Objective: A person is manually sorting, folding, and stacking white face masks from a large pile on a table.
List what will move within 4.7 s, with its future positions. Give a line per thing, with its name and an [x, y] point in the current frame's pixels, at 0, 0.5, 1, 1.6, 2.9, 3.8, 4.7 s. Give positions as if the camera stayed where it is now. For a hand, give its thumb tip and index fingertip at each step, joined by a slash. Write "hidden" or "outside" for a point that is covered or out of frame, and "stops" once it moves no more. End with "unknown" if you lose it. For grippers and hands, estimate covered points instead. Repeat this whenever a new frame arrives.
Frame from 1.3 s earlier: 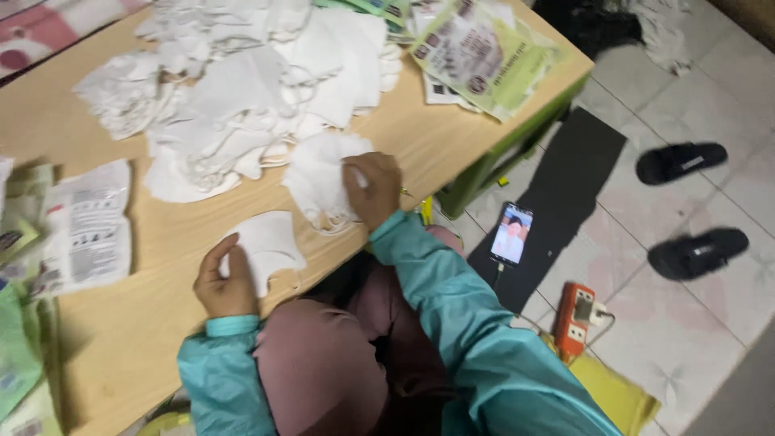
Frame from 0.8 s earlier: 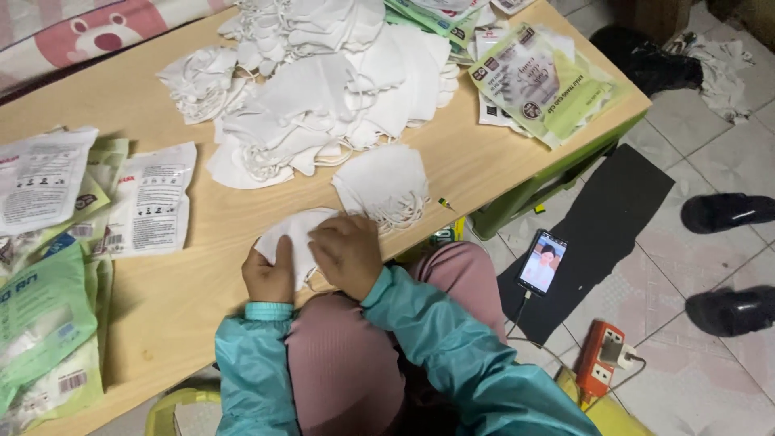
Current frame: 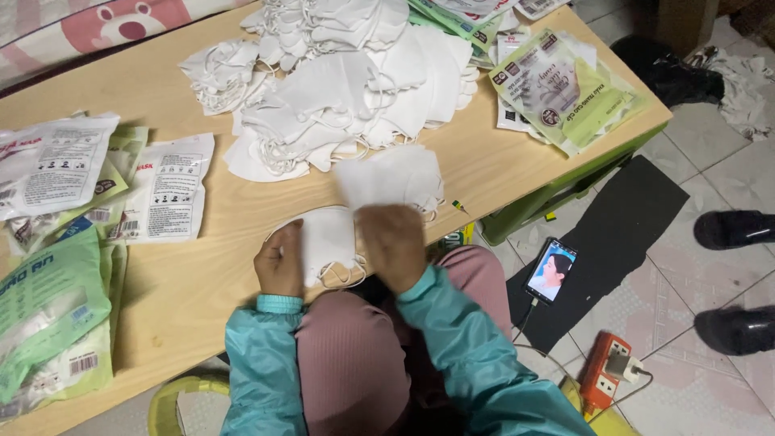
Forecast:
white face mask: [375, 184] [323, 240] [323, 240] hidden hidden hidden hidden
white face mask: hidden [391, 179] [362, 196] [323, 235] hidden hidden hidden
white face mask: hidden hidden hidden [389, 178] [326, 236] hidden hidden
white face mask: hidden hidden hidden hidden [387, 181] [327, 235] hidden
white face mask: hidden hidden hidden hidden hidden [386, 179] [325, 232]
left hand: [292, 232]/[300, 225] [299, 238]/[275, 208] [291, 230]/[302, 224] [298, 237]/[284, 216] [301, 237]/[300, 222] [305, 236]/[304, 223] [303, 234]/[288, 215]
right hand: [359, 225]/[352, 217] [388, 209]/[393, 193] [358, 227]/[358, 213] [378, 211]/[380, 202] [398, 196]/[394, 191] [388, 205]/[389, 198] [380, 213]/[381, 202]

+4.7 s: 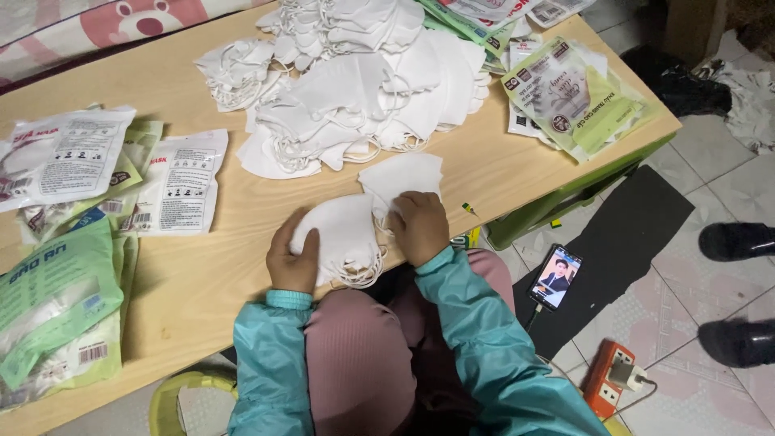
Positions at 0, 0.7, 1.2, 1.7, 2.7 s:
white face mask: [398, 183] [335, 230] [335, 224] hidden hidden
white face mask: hidden [403, 183] [396, 179] [326, 206] [318, 214]
white face mask: hidden hidden hidden [399, 188] [346, 177]
left hand: [316, 232]/[302, 213] [315, 230]/[310, 222] [313, 227]/[311, 216] [286, 202]/[300, 199] [300, 208]/[286, 190]
right hand: [393, 214]/[394, 203] [348, 242]/[342, 234] [399, 198]/[398, 191] [324, 235]/[319, 225] [356, 198]/[356, 189]

